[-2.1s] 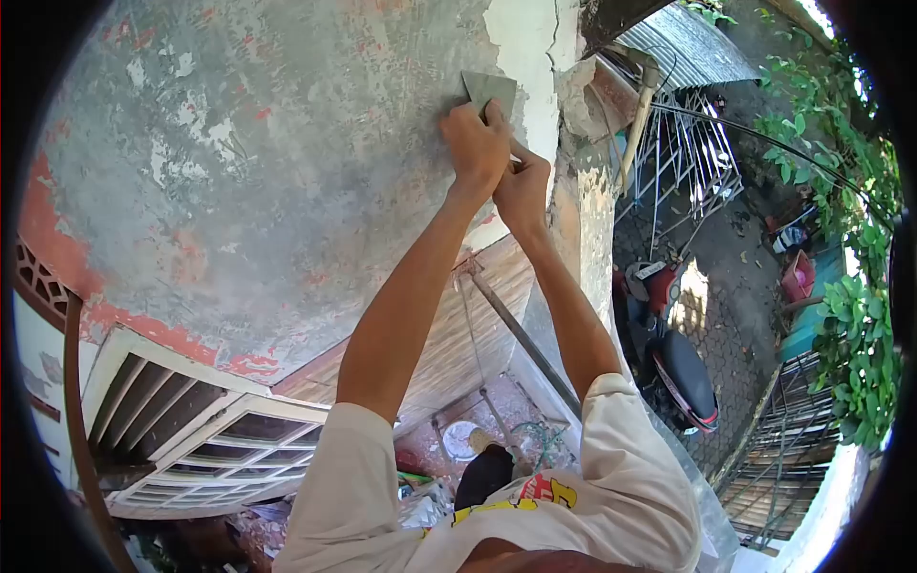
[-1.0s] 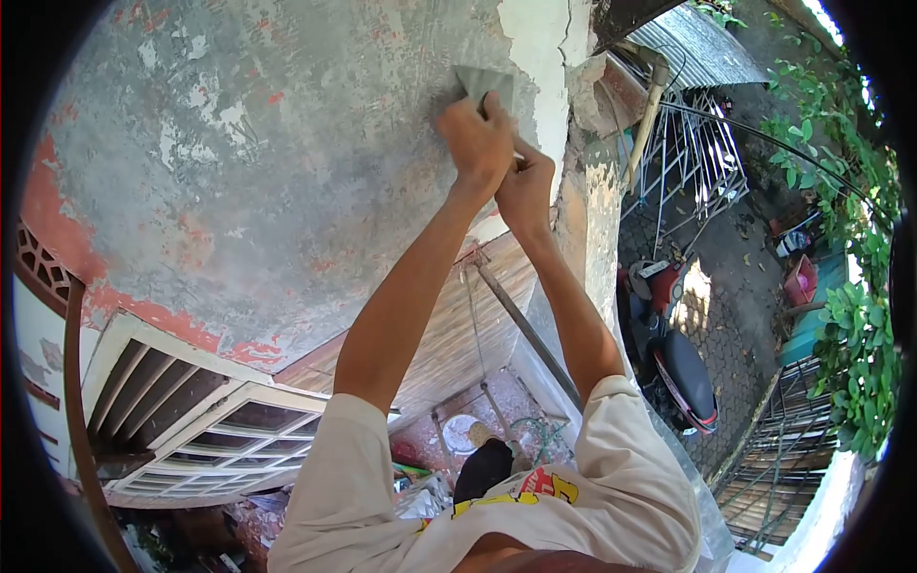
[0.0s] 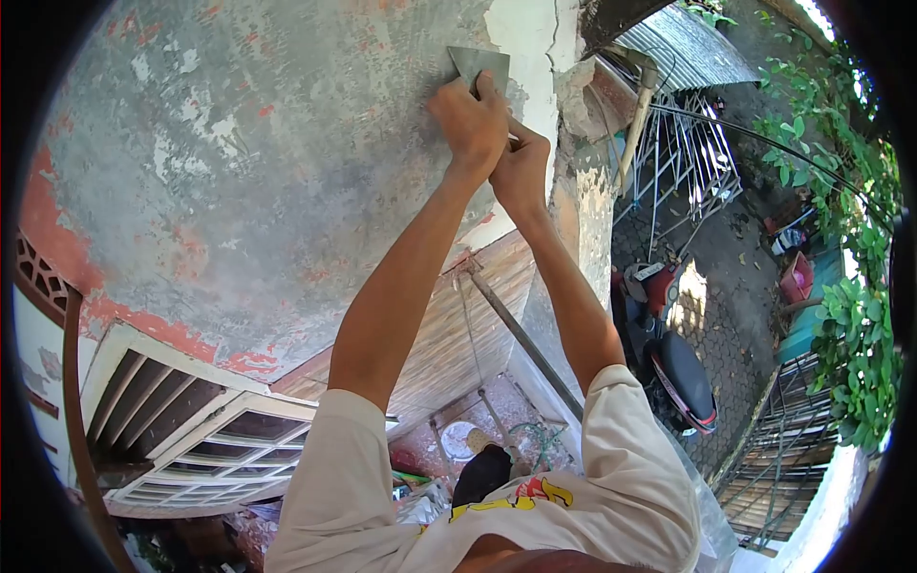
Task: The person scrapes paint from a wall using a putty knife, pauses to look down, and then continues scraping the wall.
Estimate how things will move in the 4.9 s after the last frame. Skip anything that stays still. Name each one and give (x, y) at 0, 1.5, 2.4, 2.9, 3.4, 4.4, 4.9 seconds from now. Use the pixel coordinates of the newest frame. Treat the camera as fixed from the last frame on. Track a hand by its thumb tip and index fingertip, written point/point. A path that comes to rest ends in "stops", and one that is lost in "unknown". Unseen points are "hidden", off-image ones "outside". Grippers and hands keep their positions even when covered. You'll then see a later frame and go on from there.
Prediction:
metal putty knife with wooden handle: (481, 77) (469, 89) (473, 70) (468, 68) (464, 74) (467, 52) (470, 56)
left hand: (490, 75)/(492, 101) (477, 83)/(483, 110) (479, 71)/(479, 98) (473, 64)/(482, 94) (473, 67)/(478, 97) (477, 40)/(484, 71) (476, 51)/(481, 83)
right hand: (485, 139)/(489, 115) (478, 144)/(477, 122) (483, 133)/(485, 106) (482, 129)/(484, 99) (486, 128)/(482, 105) (487, 103)/(490, 79) (487, 113)/(488, 90)

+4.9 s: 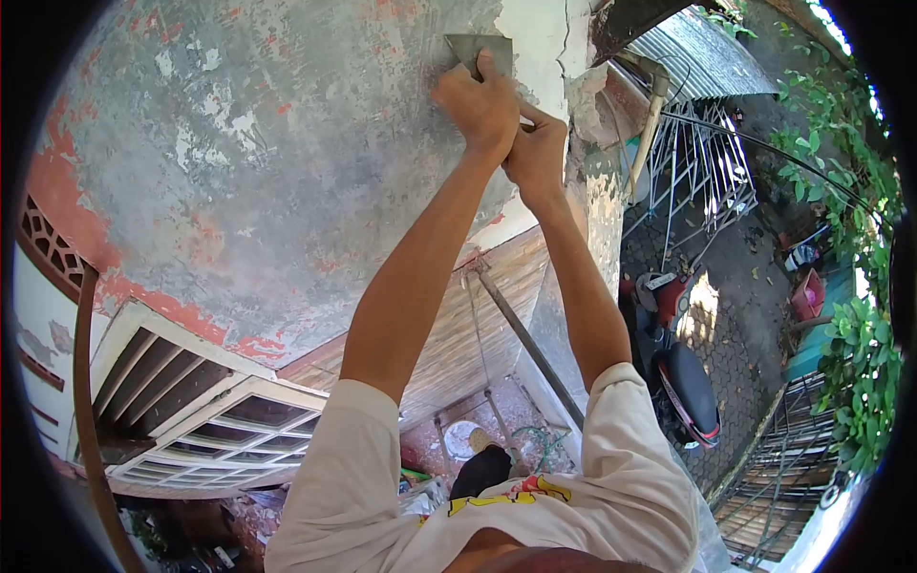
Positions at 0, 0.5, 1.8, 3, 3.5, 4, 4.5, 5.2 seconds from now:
metal putty knife with wooden handle: (480, 62) (481, 56) (475, 54) (490, 61) (488, 81) (486, 80) (480, 82) (388, 318)
left hand: (485, 57)/(490, 88) (487, 47)/(491, 78) (482, 48)/(486, 79) (499, 52)/(497, 82) (499, 69)/(508, 100) (495, 69)/(505, 99) (488, 72)/(499, 106) (375, 308)/(400, 327)
right hand: (495, 117)/(497, 94) (497, 109)/(501, 83) (487, 111)/(485, 92) (504, 115)/(505, 94) (510, 129)/(512, 104) (510, 127)/(510, 103) (501, 132)/(504, 107) (414, 343)/(415, 301)

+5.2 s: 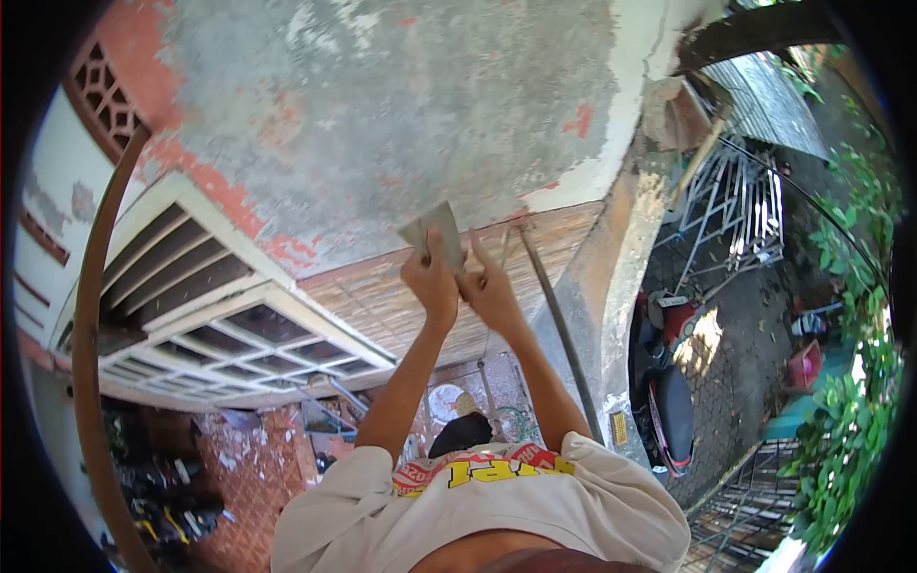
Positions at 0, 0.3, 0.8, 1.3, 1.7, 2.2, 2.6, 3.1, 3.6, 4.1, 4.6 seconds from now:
metal putty knife with wooden handle: (440, 242) (421, 367) (444, 394) (454, 421) (420, 411) (425, 390) (421, 320) (481, 252) (495, 203) (518, 200) (516, 198)
left hand: (432, 228)/(449, 254) (417, 356)/(425, 381) (426, 409)/(425, 405) (432, 433)/(428, 426) (404, 403)/(412, 397) (429, 392)/(435, 400) (424, 325)/(427, 338) (462, 269)/(453, 256) (471, 233)/(478, 214) (490, 230)/(494, 209) (489, 233)/(492, 209)
right hand: (458, 272)/(469, 233) (430, 391)/(431, 388) (457, 419)/(462, 414) (467, 437)/(476, 436) (433, 415)/(434, 424) (426, 415)/(422, 419) (423, 374)/(420, 357) (480, 258)/(459, 260) (488, 211)/(499, 209) (506, 204)/(503, 199) (502, 204)/(495, 199)

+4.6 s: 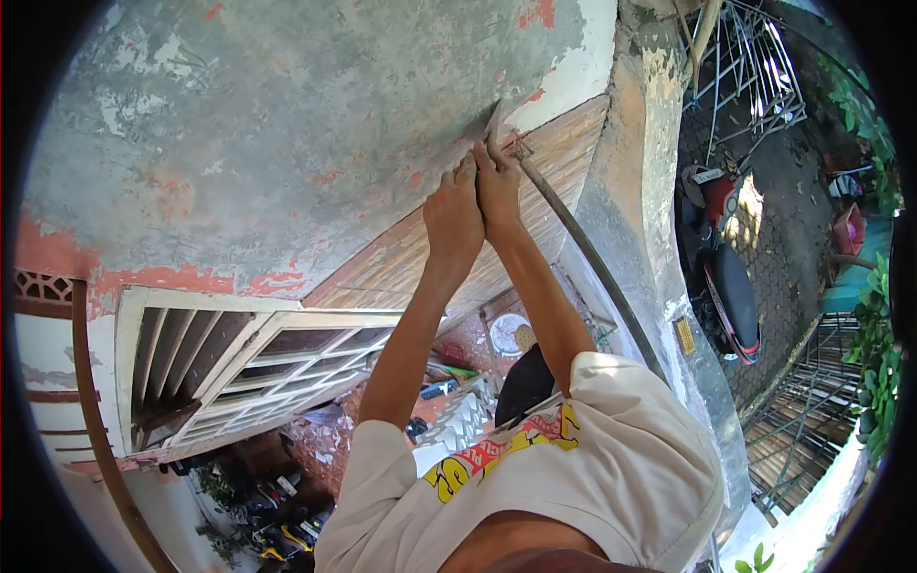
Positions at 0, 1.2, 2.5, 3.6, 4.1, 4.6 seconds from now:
metal putty knife with wooden handle: (491, 130) (514, 98) (470, 348) (459, 388) (462, 383) (463, 370)
left hand: (472, 186)/(466, 154) (485, 141)/(487, 117) (478, 414)/(455, 392) (441, 382)/(432, 353) (443, 382)/(437, 349) (437, 392)/(423, 357)
right hand: (476, 144)/(466, 140) (498, 105)/(496, 97) (480, 374)/(466, 378) (472, 392)/(470, 412) (474, 394)/(477, 416) (478, 376)/(484, 399)

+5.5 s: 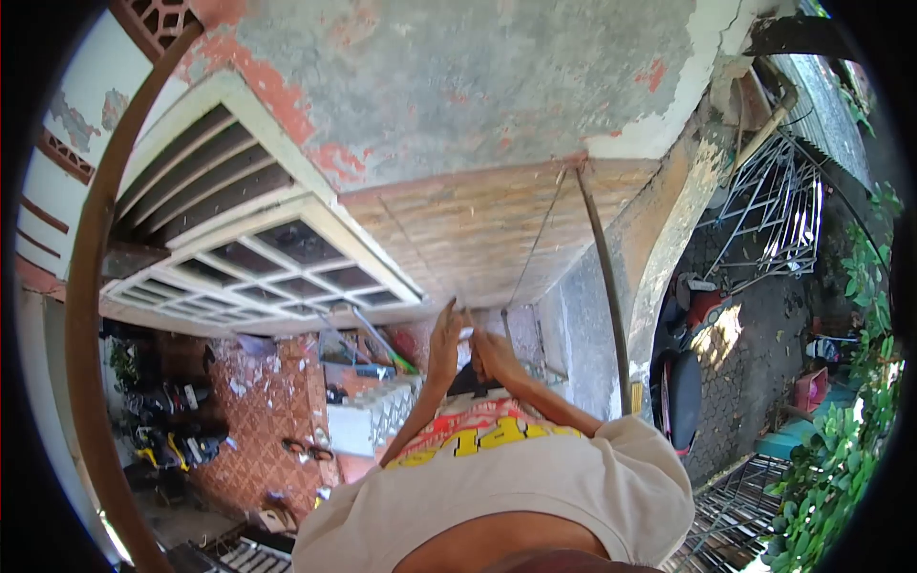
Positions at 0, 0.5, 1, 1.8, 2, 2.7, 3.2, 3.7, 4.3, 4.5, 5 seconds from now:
metal putty knife with wooden handle: (470, 327) (453, 294) (529, 88) outside outside outside outside outside outside outside outside
left hand: (458, 319)/(453, 302) (459, 298)/(474, 301) (542, 95)/(548, 112) outside outside outside outside outside outside outside outside
right hand: (476, 329)/(471, 352) (462, 325)/(461, 324) (546, 144)/(569, 121) outside outside outside outside outside outside outside outside

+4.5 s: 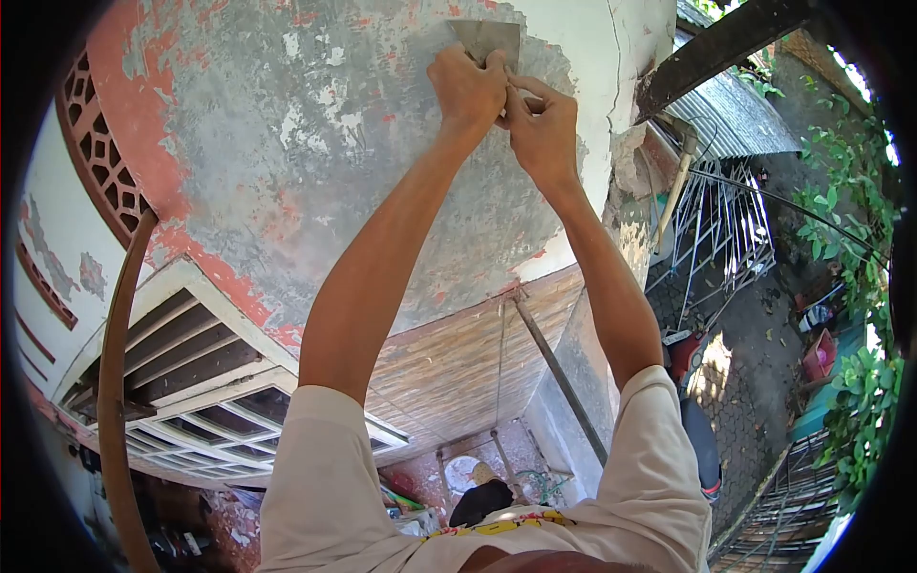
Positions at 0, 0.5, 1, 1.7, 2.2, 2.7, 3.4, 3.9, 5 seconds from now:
metal putty knife with wooden handle: (489, 46) (496, 26) (492, 47) (493, 42) (493, 25) (491, 23) (481, 15) (475, 32) (492, 0)
left hand: (497, 53)/(482, 71) (510, 38)/(488, 51) (506, 54)/(487, 70) (508, 48)/(485, 63) (504, 34)/(481, 47) (506, 29)/(487, 48) (492, 21)/(475, 44) (491, 34)/(467, 49) outside/(470, 17)
right hand: (508, 84)/(501, 76) (505, 64)/(499, 60) (513, 86)/(506, 77) (515, 83)/(509, 73) (516, 73)/(508, 62) (514, 67)/(506, 59) (506, 64)/(502, 54) (497, 79)/(491, 69) (499, 36)/(496, 52)

